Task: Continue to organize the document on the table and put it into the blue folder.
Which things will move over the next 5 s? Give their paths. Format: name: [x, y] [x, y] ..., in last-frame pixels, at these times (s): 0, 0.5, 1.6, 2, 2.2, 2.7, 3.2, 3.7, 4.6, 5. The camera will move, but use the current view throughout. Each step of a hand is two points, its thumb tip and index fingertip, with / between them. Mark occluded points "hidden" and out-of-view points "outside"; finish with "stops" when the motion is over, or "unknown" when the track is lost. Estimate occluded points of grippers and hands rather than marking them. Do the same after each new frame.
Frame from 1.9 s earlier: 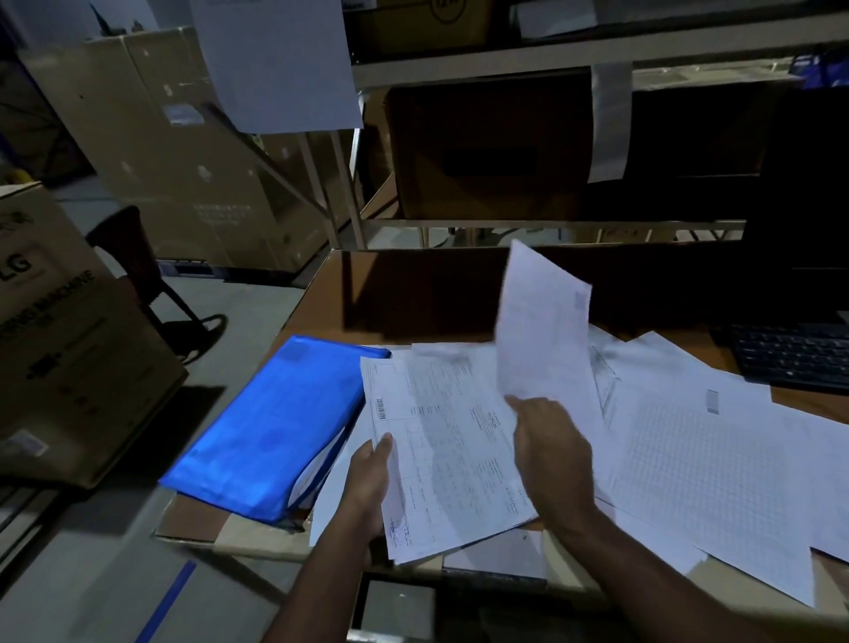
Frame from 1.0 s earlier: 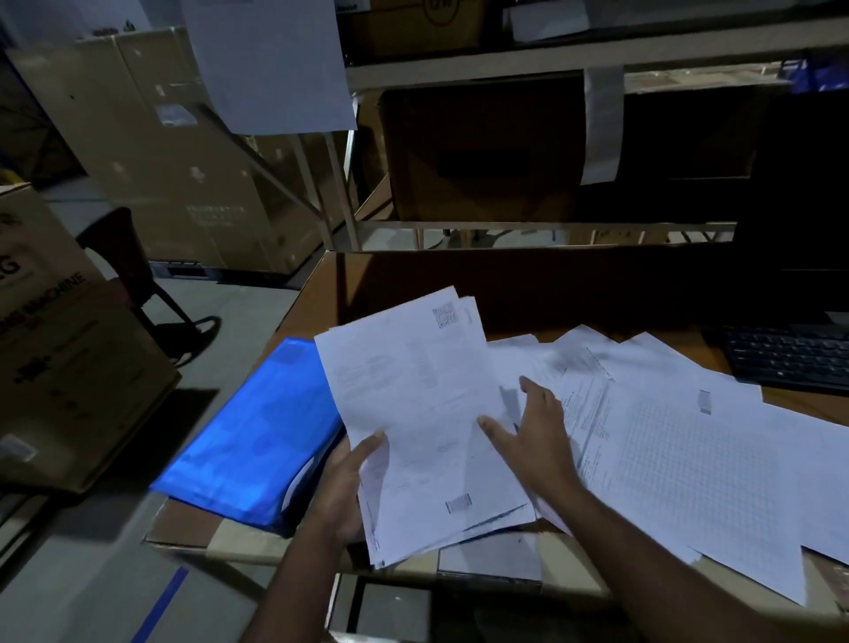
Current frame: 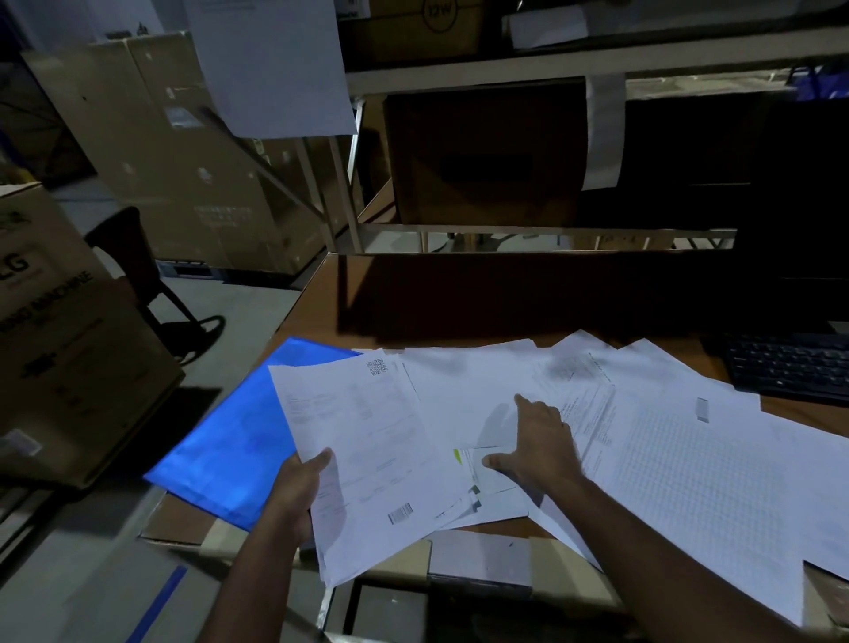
stack of white printed documents: [374, 457] [377, 461] [395, 459] [394, 462] [394, 464] [419, 451] [421, 443] [438, 446] [438, 435] [459, 322]
white sheet with round stamp: [471, 395] [471, 395] [484, 388] [498, 386] [489, 383] [422, 451] [425, 444] hidden hidden hidden
white sheet with printed table: [696, 491] [696, 491] [696, 491] [696, 491] [696, 491] [696, 491] [686, 475] [534, 487] [438, 444] [460, 335]
left hand: [332, 446]/[336, 445] [332, 450]/[336, 447] [362, 440]/[369, 436] [363, 439]/[370, 434] [369, 438]/[373, 433] [391, 436]/[383, 423] [390, 424]/[383, 409] [410, 435]/[410, 418] [391, 402]/[392, 385] [413, 333]/[405, 326]
right hand: [480, 448]/[522, 388] [478, 438]/[501, 380] [531, 428]/[536, 427] [545, 424]/[548, 416] [547, 428]/[542, 419] [505, 432]/[510, 426] [551, 471]/[566, 435] [491, 375]/[497, 399] [488, 397]/[527, 359] [530, 320]/[533, 315]

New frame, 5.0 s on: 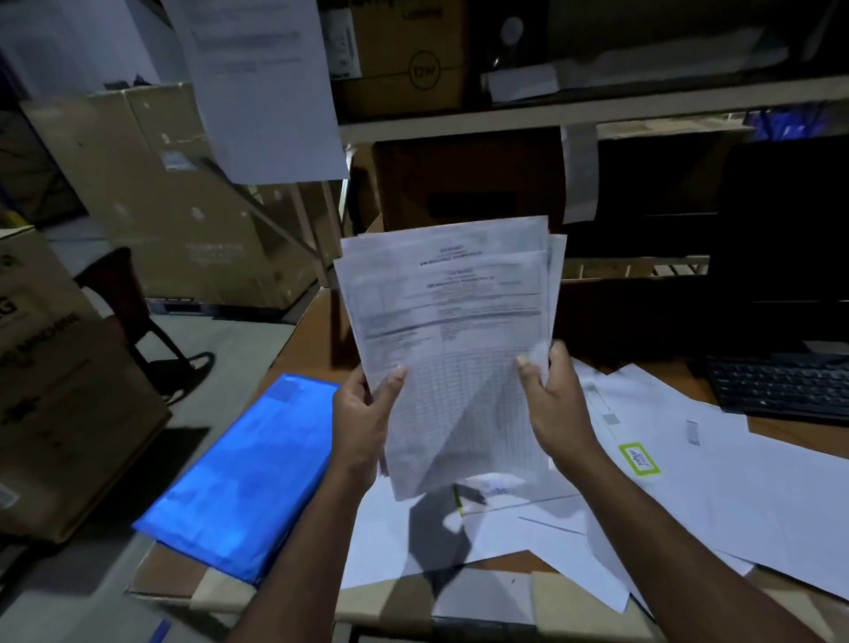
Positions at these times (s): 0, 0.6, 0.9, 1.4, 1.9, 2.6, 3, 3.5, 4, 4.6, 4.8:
blue folder: [249, 475] [249, 475] [249, 475] [249, 475] [249, 475] [252, 457] [254, 462] [256, 468] [282, 472] [285, 468] [287, 464]
stack of white printed documents: [451, 355] [464, 401] [462, 389] [435, 425] [451, 488] [426, 482] [400, 438] [380, 443] [375, 461] [368, 446] [369, 447]
white sheet with printed table: [454, 371] [473, 403] [472, 392] [438, 431] [447, 493] [418, 489] [390, 444] [365, 449] hidden hidden hidden
left hand: [407, 368]/[400, 361] [428, 389]/[416, 378] [425, 386]/[416, 379] [392, 417]/[393, 411] [320, 498]/[293, 474] [277, 478]/[290, 465] [294, 519]/[304, 466] [306, 512]/[319, 468] [322, 528]/[342, 489] [313, 529]/[337, 489] [312, 530]/[334, 492]
right hand: [520, 352]/[522, 347] [517, 382]/[531, 371] [524, 385]/[528, 371] [493, 426]/[483, 413] [503, 469]/[489, 464] [483, 484]/[467, 475] [452, 451]/[446, 438] [410, 457]/[407, 441] [363, 482]/[366, 485] [351, 486]/[351, 481] [346, 490]/[347, 490]

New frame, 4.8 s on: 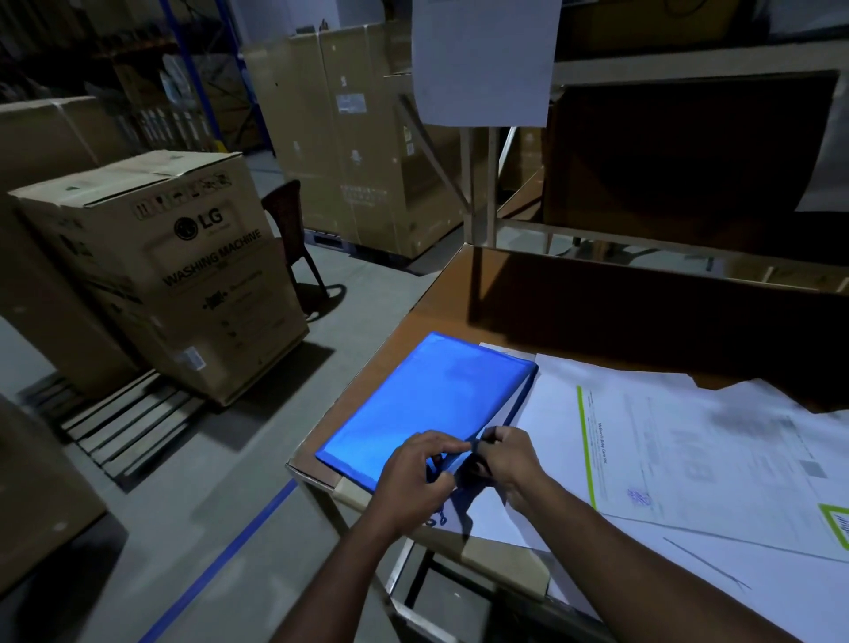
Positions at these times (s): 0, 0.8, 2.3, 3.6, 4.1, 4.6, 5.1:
blue folder: [427, 404] [398, 410] stops
stack of documents with green-edged sheet: [703, 457] [703, 457] [699, 526] [664, 517] [556, 479] [560, 483] [564, 481]
white sheet with barcode and QR code: outside outside outside [614, 500] [535, 469] [544, 474] [549, 472]
white printed form with logo: hidden hidden hidden hidden [718, 458] [701, 450] [812, 329]
left hand: [445, 471]/[469, 443] [510, 461]/[518, 442] [657, 498]/[609, 431] [638, 461]/[614, 445] [517, 441]/[516, 424] [520, 442]/[514, 417] [524, 434]/[519, 418]
right hand: [475, 445]/[475, 445] [606, 477]/[682, 449] outside [788, 535]/[795, 500] [679, 505]/[788, 484] [652, 468]/[706, 460] outside

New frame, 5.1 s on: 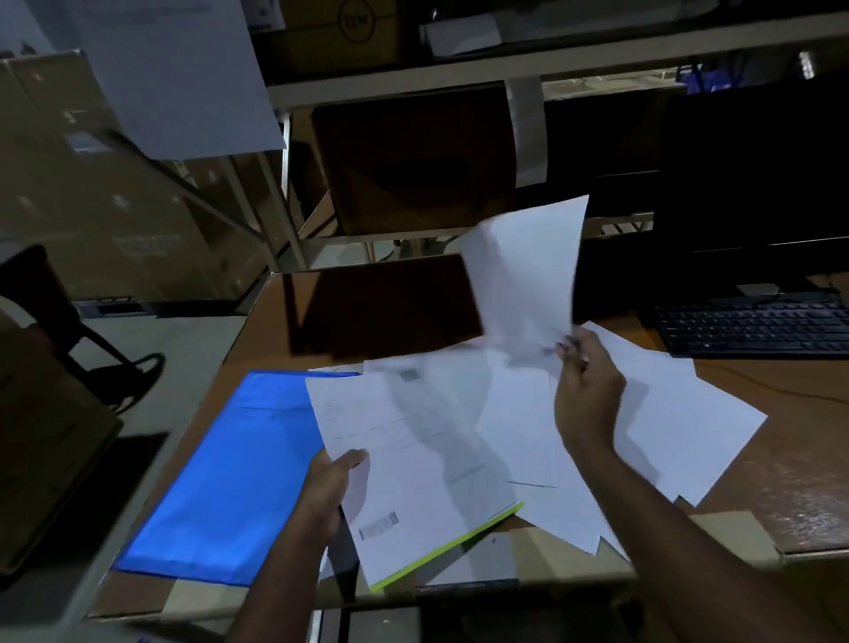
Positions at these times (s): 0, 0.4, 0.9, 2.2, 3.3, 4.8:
stack of documents with green-edged sheet: [411, 471] [418, 466] [419, 469] [396, 486] [378, 484] [373, 484]
white printed form with logo: [527, 278] [413, 439] [421, 455] [396, 479] hidden hidden
white invoice sheet: hidden hidden hidden [473, 333] [373, 471] hidden
left hand: [364, 444]/[358, 430] [377, 441]/[388, 437] [360, 423]/[374, 425] [332, 464]/[338, 455] [340, 459]/[334, 445] [316, 463]/[329, 463]
right hand: [573, 343]/[566, 325] [502, 470]/[475, 473] [518, 474]/[497, 487] [529, 349]/[528, 333] [455, 505]/[424, 502] [445, 469]/[413, 461]

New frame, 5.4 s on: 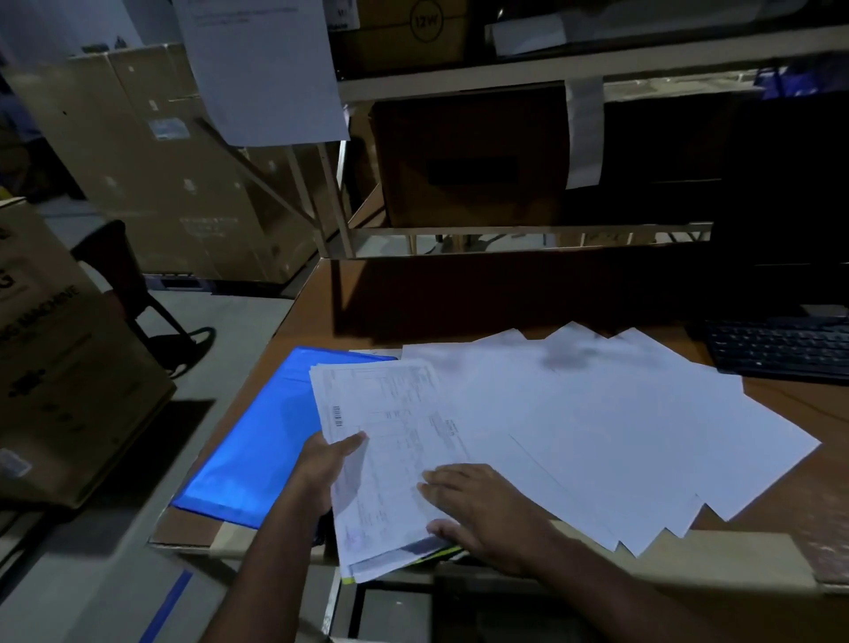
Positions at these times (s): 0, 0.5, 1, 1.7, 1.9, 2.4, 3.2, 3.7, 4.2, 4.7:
blue folder: [263, 437] [263, 437] [263, 437] [263, 437] [263, 437] [263, 437] [263, 437] [263, 437] [263, 437] [275, 413]
stack of documents with green-edged sheet: [391, 464] [427, 427] [431, 467] [441, 452] [433, 420] [464, 330] [474, 363] [452, 428] [466, 420] [441, 444]
white form with barcode and stamp: [391, 457] [427, 425] [425, 462] hidden hidden hidden hidden hidden hidden hidden
white sheet with table and stamp: hidden [556, 398] [514, 391] [444, 440] [436, 414] [469, 338] [473, 364] [452, 429] [466, 421] [442, 444]
left hand: [365, 428]/[363, 419] [381, 402]/[384, 391] [405, 430]/[411, 424] [419, 427]/[416, 414] [401, 400]/[399, 381] [424, 328]/[416, 311] [444, 392]/[435, 380] [393, 411]/[401, 415] [347, 459]/[332, 446] [293, 428]/[311, 418]
right hand: [431, 509]/[424, 479] [544, 468]/[564, 439] [528, 371]/[545, 343] [500, 464]/[513, 425] [511, 431]/[538, 400] [529, 319]/[539, 305] [528, 406]/[520, 395] [504, 411]/[491, 411] [517, 422]/[505, 416] [491, 430]/[479, 430]

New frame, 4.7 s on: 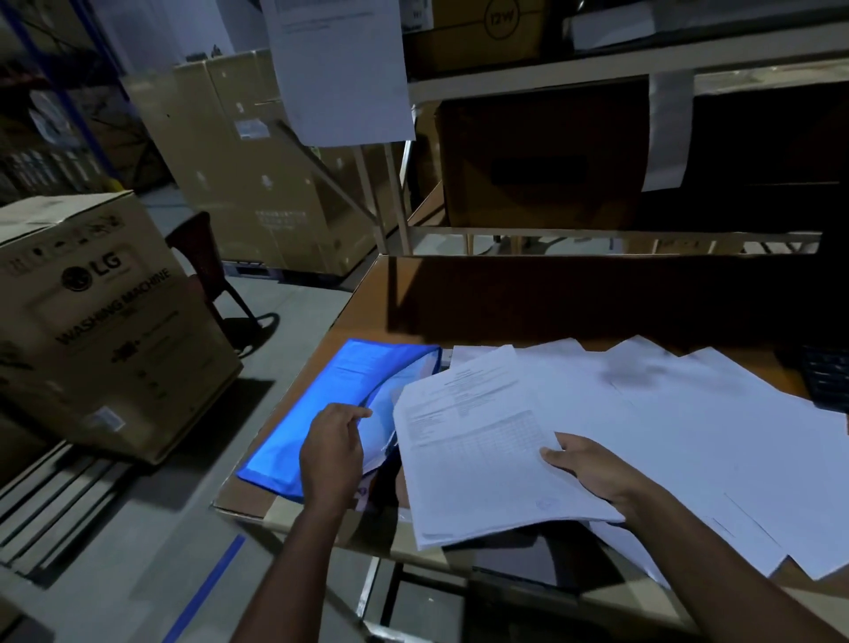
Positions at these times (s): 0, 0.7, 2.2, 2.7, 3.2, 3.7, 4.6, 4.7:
blue folder: [332, 404] [320, 412] [346, 428] [349, 418] [350, 423] [328, 419] [310, 433] [310, 433]
stack of documents with green-edged sheet: [488, 451] [450, 410] [423, 455] [442, 446] [435, 422] [404, 416] hidden hidden
white sheet with table and stamp: [488, 451] [450, 410] hidden hidden hidden hidden hidden hidden
left hand: [345, 418]/[363, 410] [346, 458]/[369, 420] [385, 476]/[394, 449] [372, 463]/[386, 441] [384, 469]/[399, 449] [361, 461]/[372, 430] [452, 431]/[451, 400] [470, 446]/[461, 396]
right hand: [542, 443]/[529, 441] [512, 416]/[499, 412] [426, 448]/[419, 458] [474, 439]/[470, 449] [414, 444]/[403, 445] [391, 435]/[379, 410] [481, 455]/[515, 406] [497, 463]/[557, 416]

